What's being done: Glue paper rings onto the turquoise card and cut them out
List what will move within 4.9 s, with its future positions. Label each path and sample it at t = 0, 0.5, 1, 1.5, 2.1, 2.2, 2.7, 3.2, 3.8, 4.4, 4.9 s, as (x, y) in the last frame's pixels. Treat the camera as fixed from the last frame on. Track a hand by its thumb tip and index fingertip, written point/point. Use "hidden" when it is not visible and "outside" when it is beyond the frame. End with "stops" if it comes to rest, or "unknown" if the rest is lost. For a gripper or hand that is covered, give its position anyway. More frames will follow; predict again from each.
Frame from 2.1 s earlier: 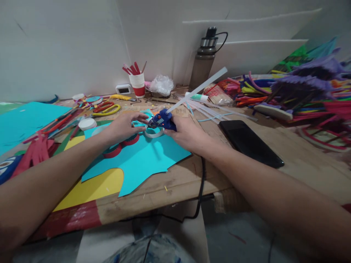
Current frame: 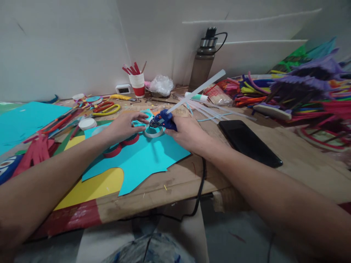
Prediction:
turquoise card with paper rings: (141, 152) (141, 152) (141, 152) (141, 152) (141, 152) (141, 152) (141, 152) (141, 152) (141, 152) (136, 147) (136, 150)
left hand: (148, 128)/(152, 119) (149, 128)/(152, 120) (148, 128)/(152, 119) (147, 128)/(151, 119) (146, 128)/(151, 119) (145, 128)/(150, 119) (144, 129)/(150, 120) (144, 129)/(149, 120) (128, 114)/(132, 112) (126, 122)/(126, 119) (127, 123)/(126, 119)

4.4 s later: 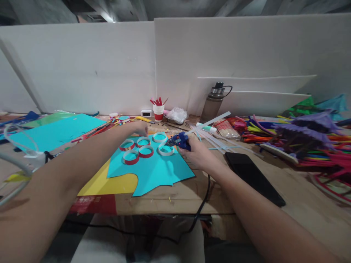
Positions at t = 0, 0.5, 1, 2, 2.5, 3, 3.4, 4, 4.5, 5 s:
blue hot glue gun: (180, 140) (181, 140) (181, 140) (183, 131) (174, 126) (171, 121) (162, 125) (169, 131) (167, 133) (166, 135)
turquoise card with paper rings: (150, 161) (150, 163) (151, 162) (156, 162) (158, 162) (159, 155) (164, 161) stops
right hand: (178, 147)/(179, 143) (179, 147)/(180, 143) (179, 147)/(180, 142) (180, 139)/(181, 134) (172, 134)/(173, 129) (167, 132)/(169, 132) (159, 134)/(160, 133) (166, 138)/(167, 138) (165, 140)/(167, 137) (164, 141)/(165, 138)

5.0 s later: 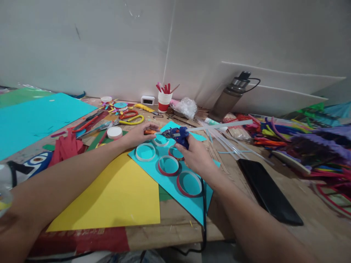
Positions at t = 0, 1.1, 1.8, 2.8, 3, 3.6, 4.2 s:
blue hot glue gun: (179, 135) (178, 135) (174, 135) (173, 134) (172, 134) stops

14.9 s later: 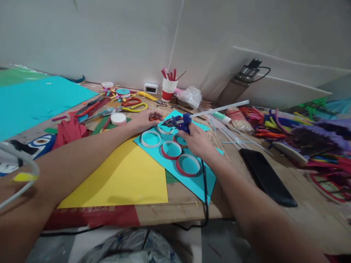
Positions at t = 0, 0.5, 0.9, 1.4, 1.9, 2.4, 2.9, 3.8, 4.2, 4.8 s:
blue hot glue gun: (180, 123) (181, 124) (183, 122) (177, 121) (172, 123) (175, 124) (173, 123) (179, 123) stops
right hand: (181, 130)/(180, 130) (179, 131)/(178, 129) (182, 130)/(182, 126) (179, 129)/(180, 127) (173, 131)/(174, 129) (176, 131)/(177, 130) (175, 131)/(175, 129) (181, 129)/(182, 129) (182, 133)/(182, 131) (181, 130)/(182, 128)

